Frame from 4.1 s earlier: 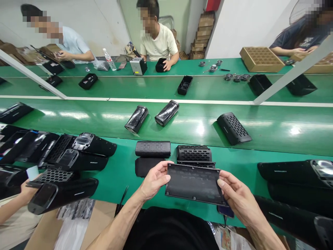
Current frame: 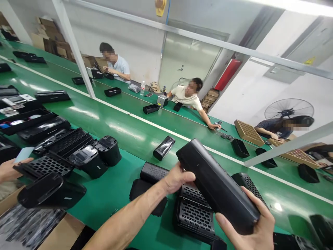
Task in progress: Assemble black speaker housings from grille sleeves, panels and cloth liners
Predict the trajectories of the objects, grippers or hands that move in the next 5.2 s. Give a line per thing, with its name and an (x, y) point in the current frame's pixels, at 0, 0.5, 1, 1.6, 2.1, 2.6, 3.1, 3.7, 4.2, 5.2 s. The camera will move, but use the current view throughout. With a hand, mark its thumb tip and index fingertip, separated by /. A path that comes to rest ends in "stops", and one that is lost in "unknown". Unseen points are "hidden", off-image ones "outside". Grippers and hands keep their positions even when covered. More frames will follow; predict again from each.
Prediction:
black perforated grille panel: (213, 194) (226, 198) (225, 208) (222, 213) (220, 217) (218, 209) (223, 206) (227, 210) (238, 229) (218, 183)
black speaker housing: (217, 186) (228, 190) (228, 189) (222, 202) (220, 206) (217, 210) (222, 207) (226, 212) (225, 221) (216, 183)
left hand: (193, 173)/(196, 156) (194, 177)/(201, 142) (195, 180)/(204, 172) (195, 195)/(192, 164) (195, 183)/(192, 170) (195, 179)/(194, 183) (199, 190)/(194, 172) (205, 190)/(198, 168) (217, 208)/(211, 189) (202, 172)/(190, 159)
right hand: (218, 208)/(245, 190) (236, 216)/(255, 194) (222, 217)/(246, 186) (239, 223)/(248, 194) (241, 219)/(241, 197) (243, 206)/(233, 199) (242, 212)/(236, 200) (247, 230)/(241, 215) (254, 247)/(237, 216) (213, 197)/(226, 177)

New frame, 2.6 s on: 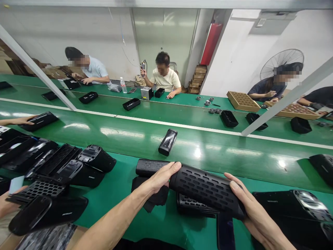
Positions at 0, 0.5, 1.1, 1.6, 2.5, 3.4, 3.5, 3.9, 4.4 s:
black perforated grille panel: (206, 189) (211, 184) (215, 188) (215, 209) (207, 162) (221, 152) stops
black speaker housing: (206, 190) (211, 186) (215, 189) (205, 203) (206, 163) (219, 153) stops
black cloth liner: (150, 192) (150, 192) (150, 192) (150, 192) (150, 192) (152, 188) (152, 189) (157, 193) (198, 200)
left hand: (180, 166)/(183, 168) (185, 175)/(182, 158) (188, 175)/(184, 153) (198, 191)/(196, 171) (185, 157)/(176, 146) (154, 189)/(155, 192) (153, 190)/(154, 196) (160, 202)/(157, 193) (184, 190)/(183, 187)
right hand: (232, 179)/(225, 173) (233, 185)/(229, 174) (241, 200)/(236, 186) (242, 217)/(229, 190) (206, 177)/(217, 154) unknown

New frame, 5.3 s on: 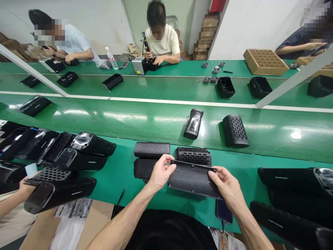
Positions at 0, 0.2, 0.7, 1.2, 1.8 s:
right hand: (210, 171)/(210, 170) (208, 171)/(209, 171) (215, 175)/(212, 169) stops

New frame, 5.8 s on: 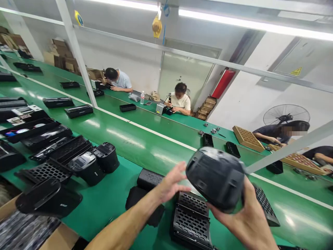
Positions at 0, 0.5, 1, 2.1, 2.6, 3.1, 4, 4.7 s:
black perforated grille panel: (216, 194) (204, 201) (197, 209) (198, 198) (205, 174) (213, 179) stops
black speaker housing: (216, 178) (206, 189) (199, 199) (199, 200) (205, 176) (211, 180) stops
black cloth liner: (143, 205) (143, 205) (143, 205) (143, 205) (143, 205) (149, 203) (193, 227) (195, 223)
left hand: (183, 178)/(188, 163) (181, 188)/(177, 160) (181, 180)/(179, 171) (186, 187)/(178, 169) (154, 183)/(151, 189) (151, 205)/(150, 210) (177, 213)/(174, 210) (180, 205)/(177, 210)
right hand: (214, 201)/(223, 175) (226, 204)/(235, 174) (225, 194)/(220, 188) (220, 199)/(216, 192) (211, 176)/(212, 177) (207, 196)/(207, 194) (209, 223)/(212, 220) (213, 219)/(212, 220)

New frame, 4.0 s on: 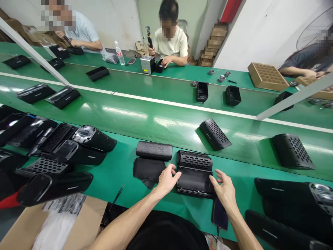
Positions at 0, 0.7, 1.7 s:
right hand: (211, 176)/(214, 171) (214, 174)/(215, 173) (222, 187)/(220, 179)

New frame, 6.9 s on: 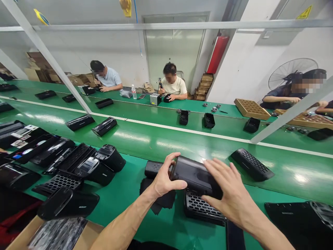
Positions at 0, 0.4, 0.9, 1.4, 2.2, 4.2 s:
black perforated grille panel: (197, 187) (202, 190) (203, 186) (203, 183) (203, 177) (218, 155)
black speaker housing: (198, 177) (203, 178) (203, 181) (203, 184) (203, 179) (216, 156)
black cloth liner: (158, 196) (158, 196) (158, 196) (158, 196) (158, 196) (194, 199)
left hand: (187, 185)/(179, 153) (179, 178)/(175, 152) (178, 166)/(178, 155) (182, 169)/(179, 159) (184, 164)/(181, 158) (180, 197)/(180, 201)
right hand: (209, 188)/(207, 161) (223, 193)/(229, 168) (227, 179)/(220, 174) (223, 184)/(221, 175) (220, 181)/(218, 172) (205, 194)/(208, 202)

